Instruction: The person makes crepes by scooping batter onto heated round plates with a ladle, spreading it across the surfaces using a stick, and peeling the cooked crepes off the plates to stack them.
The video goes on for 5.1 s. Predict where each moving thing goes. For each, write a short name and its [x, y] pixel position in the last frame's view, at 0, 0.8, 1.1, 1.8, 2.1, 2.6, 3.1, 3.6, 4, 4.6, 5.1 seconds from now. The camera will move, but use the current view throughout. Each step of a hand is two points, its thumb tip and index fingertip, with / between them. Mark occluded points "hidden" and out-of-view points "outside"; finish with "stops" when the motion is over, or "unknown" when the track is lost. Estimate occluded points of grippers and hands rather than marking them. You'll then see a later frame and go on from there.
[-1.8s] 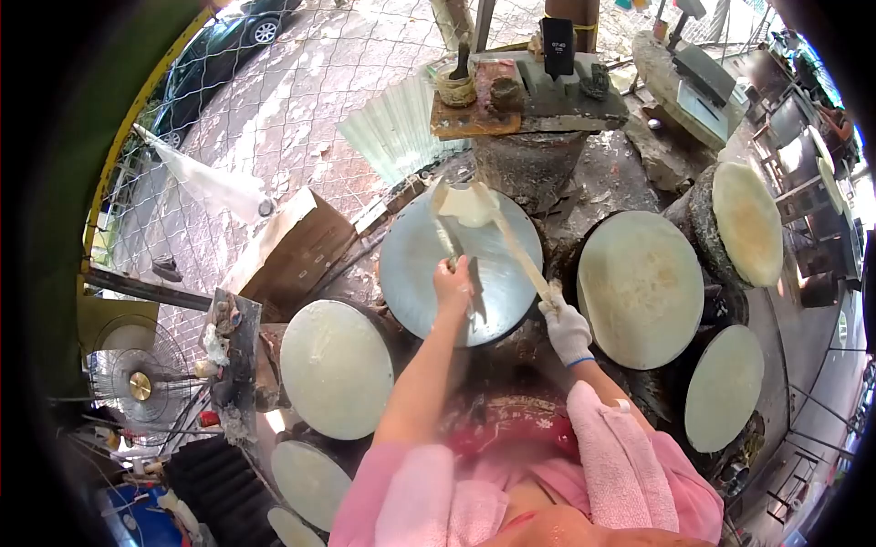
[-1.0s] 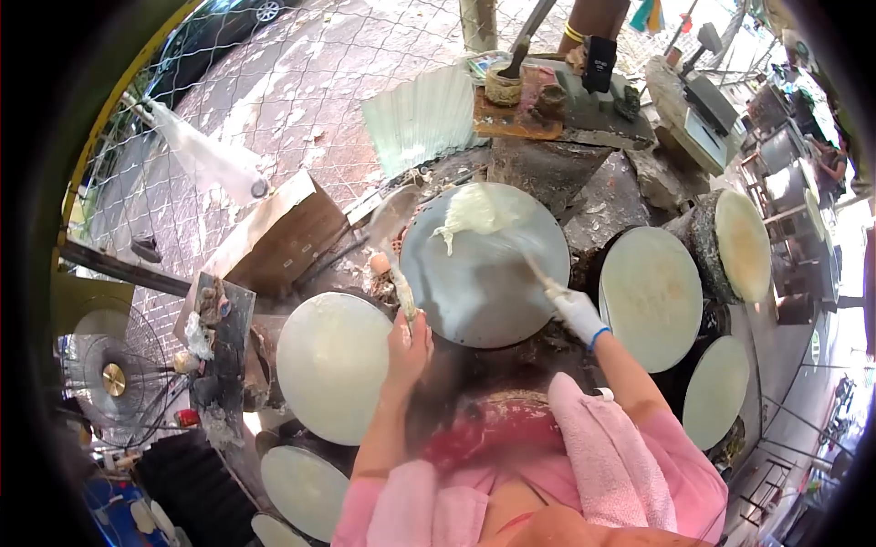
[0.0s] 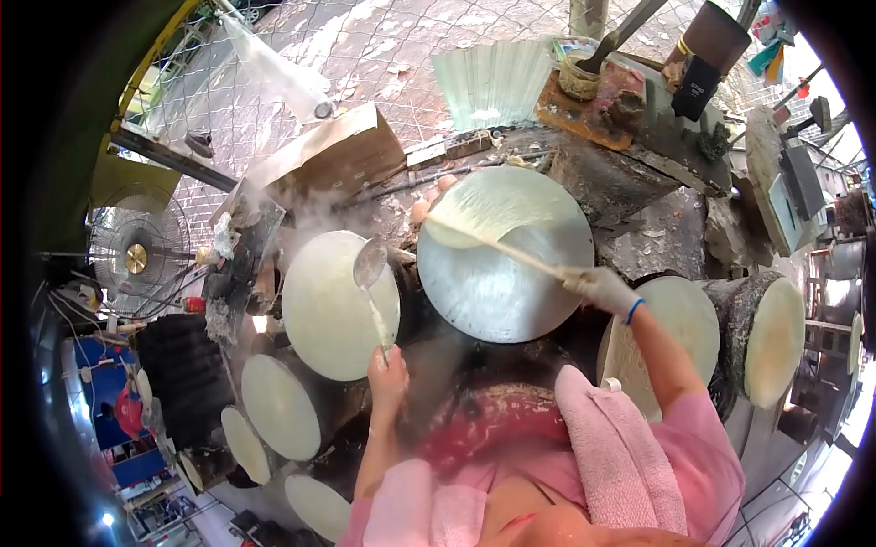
metal ladle with wrapped handle: [375, 306] [399, 290] [415, 306] [363, 328] [354, 343] [387, 353] [414, 348] [393, 357] [431, 345] [453, 309] [471, 294]
long flat wooden stick: [513, 253] [515, 268] [502, 272] [450, 308] [482, 322] [509, 342] [557, 279] [516, 236] [595, 301] [564, 326] [506, 353]
left hand: [395, 346]/[398, 355] [407, 326]/[400, 333] [412, 347]/[402, 347] [366, 378]/[366, 374] [359, 385]/[358, 390] [400, 397]/[400, 399] [424, 395]/[425, 398] [406, 402]/[405, 404] [439, 392]/[439, 399] [460, 331]/[459, 340] [475, 306]/[472, 319]
right hand: [568, 284]/[563, 275] [588, 274]/[580, 267] [566, 288]/[569, 293] [446, 335]/[450, 338] [476, 353]/[480, 362] [528, 370]/[539, 371] [576, 337]/[593, 318] [548, 299]/[562, 271] [594, 346]/[596, 332] [582, 367]/[585, 348] [503, 392]/[507, 377]

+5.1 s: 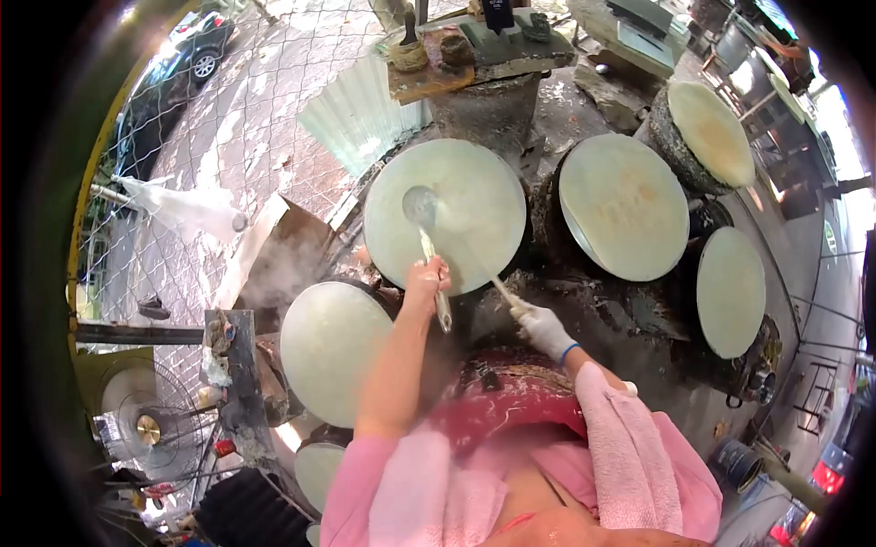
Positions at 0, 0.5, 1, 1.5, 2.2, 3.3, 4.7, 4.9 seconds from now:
metal ladle with wrapped handle: [427, 246] [398, 279] [439, 274] [455, 252] [548, 292] outside outside outside
long flat wooden stick: [493, 279] [479, 274] [561, 203] [660, 98] [774, 157] [530, 518] outside [569, 512]
thin round cooked crepe: [624, 206] [624, 206] [630, 204] [665, 173] [707, 127] hidden hidden hidden
left hand: [438, 254]/[442, 266] [376, 293]/[373, 301] [416, 306]/[443, 302] [442, 286]/[464, 287] [544, 336]/[568, 326] outside outside outside
right hand: [514, 312]/[510, 301] [504, 303]/[497, 295] [596, 242]/[604, 216] [703, 167]/[704, 144] [755, 162]/[757, 165] [592, 502]/[575, 498] [645, 527]/[627, 524] [630, 492]/[615, 481]

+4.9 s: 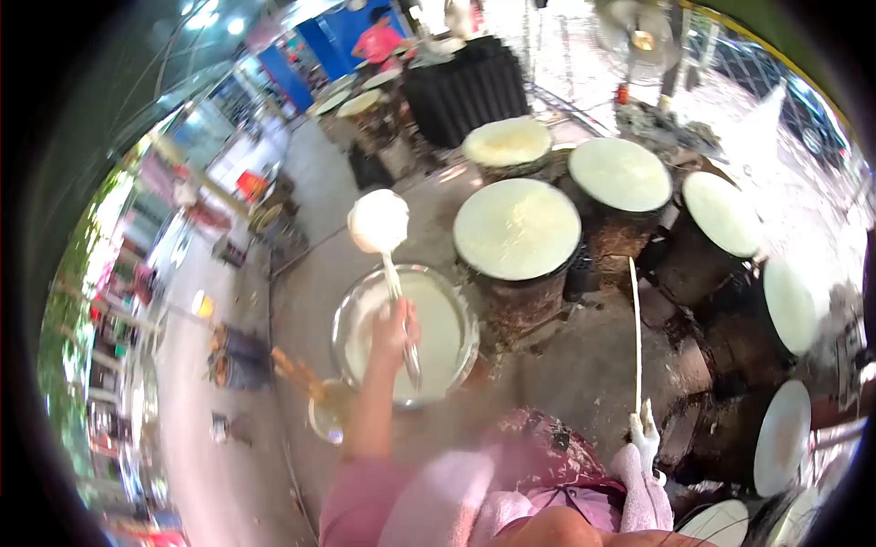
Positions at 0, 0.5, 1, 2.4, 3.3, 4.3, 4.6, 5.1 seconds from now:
metal ladle with wrapped handle: [391, 276] [725, 345] [818, 448] [804, 356] [807, 364] [799, 375] [788, 393] [810, 321]
long flat wooden stick: [638, 342] [724, 444] [781, 501] [794, 461] [795, 462] [787, 436] [789, 454] [770, 422]
left hand: [403, 296]/[414, 306] [706, 341]/[704, 363] [815, 446]/[807, 453] [790, 356]/[790, 353] [798, 370]/[794, 369] [793, 364]/[793, 357] [785, 374]/[783, 370] [798, 316]/[795, 312]
right hand: [633, 416]/[649, 399] [675, 489]/[685, 487] [749, 512]/[748, 520] [779, 477]/[777, 480] [781, 485]/[779, 482] [772, 479]/[767, 477] [776, 455]/[772, 450] [766, 409]/[757, 411]

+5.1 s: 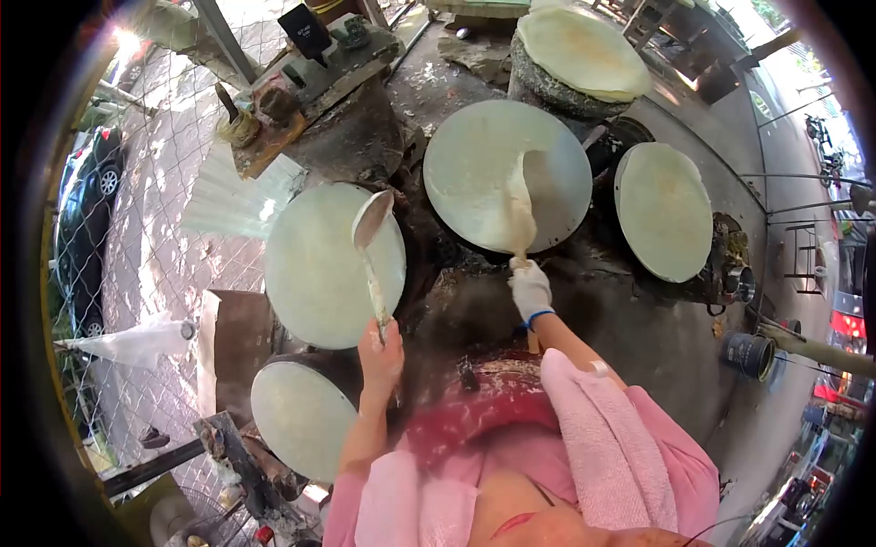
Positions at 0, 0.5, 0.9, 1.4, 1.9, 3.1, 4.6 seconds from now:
metal ladle with wrapped handle: [372, 276] [423, 286] [471, 286] [466, 283] [484, 248] [492, 174] [647, 210]
long flat wooden stick: [519, 232] [550, 190] [576, 181] [563, 127] [589, 193] [580, 214] [718, 141]
thin round cooked crepe: [664, 212] [664, 212] [664, 212] [664, 212] [664, 212] [664, 212] [710, 211]
left hand: [393, 321]/[391, 330] [449, 327]/[451, 337] [499, 328]/[501, 335] [493, 327]/[493, 334] [505, 302]/[501, 310] [470, 199]/[482, 206] [639, 240]/[662, 241]
right hand: [514, 260]/[516, 267] [572, 239]/[572, 254] [599, 222]/[601, 232] [586, 158]/[596, 141] [613, 244]/[605, 232] [581, 255]/[577, 244] [754, 197]/[752, 180]

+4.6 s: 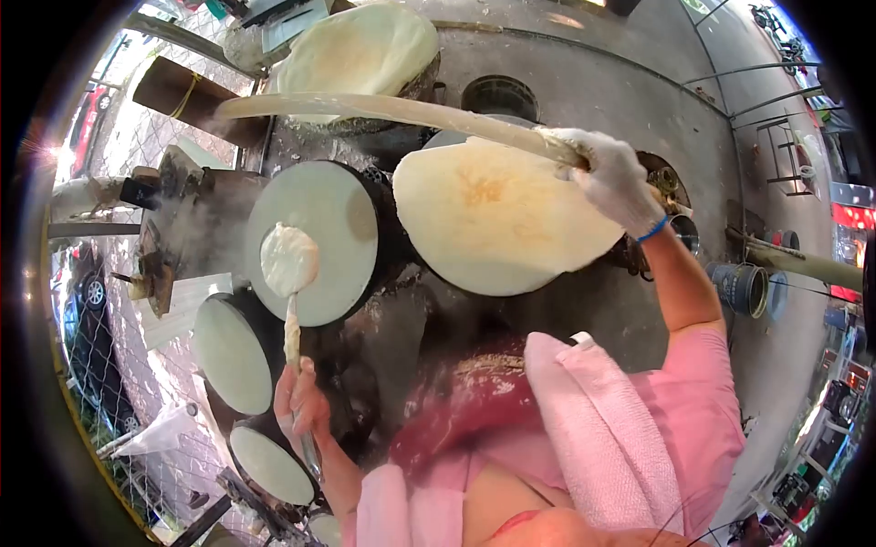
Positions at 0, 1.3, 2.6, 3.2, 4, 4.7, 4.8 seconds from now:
metal ladle with wrapped handle: [292, 328] [202, 290] [502, 162] [398, 226] [375, 289] [400, 324] [401, 324]
long flat wooden stick: [438, 116] [264, 126] [575, 203] [540, 197] [544, 170] [512, 198] [512, 156]
thin round cooked crepe: [501, 213] [338, 56] [357, 58] stops
left hand: [283, 369]/[301, 366] [204, 314]/[218, 317] [484, 201]/[477, 193] [416, 275]/[414, 279] [402, 326]/[408, 335] [437, 354]/[443, 360] [438, 354]/[443, 360]
right hand: [566, 165]/[551, 135] [306, 98]/[293, 93] [590, 271]/[600, 253] [554, 254]/[565, 241] [585, 224]/[583, 206] [583, 204]/[570, 195] [576, 178]/[563, 169]

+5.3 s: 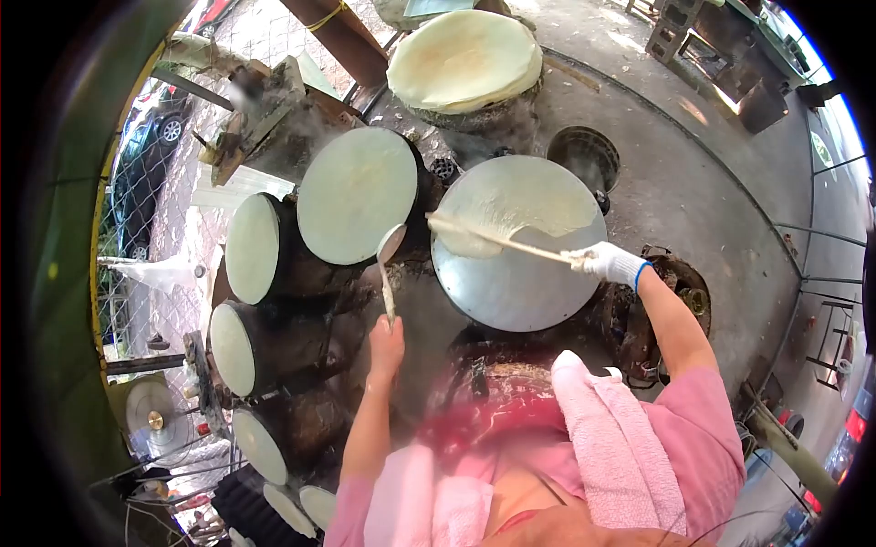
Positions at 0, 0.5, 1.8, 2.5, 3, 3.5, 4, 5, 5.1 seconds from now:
metal ladle with wrapped handle: [386, 284] [418, 303] [359, 360] [397, 391] [393, 397] [423, 373] [441, 356] [471, 293] [471, 293]
long flat wooden stick: [509, 243] [507, 275] [543, 276] [575, 261] [566, 209] [599, 298] [588, 299] [533, 330] [531, 314]
left hand: [398, 319]/[395, 327] [410, 339]/[401, 341] [376, 394]/[375, 400] [417, 421]/[419, 425] [417, 430]/[419, 434] [442, 408]/[442, 412] [456, 396]/[455, 404] [474, 300]/[474, 310] [473, 302]/[474, 312]
right hand: [576, 268]/[567, 256] [574, 299]/[566, 289] [542, 335]/[539, 349] [603, 312]/[608, 317] [612, 250]/[616, 231] [603, 345]/[601, 333] [609, 347]/[606, 330] [531, 377]/[538, 360] [521, 370]/[526, 355]

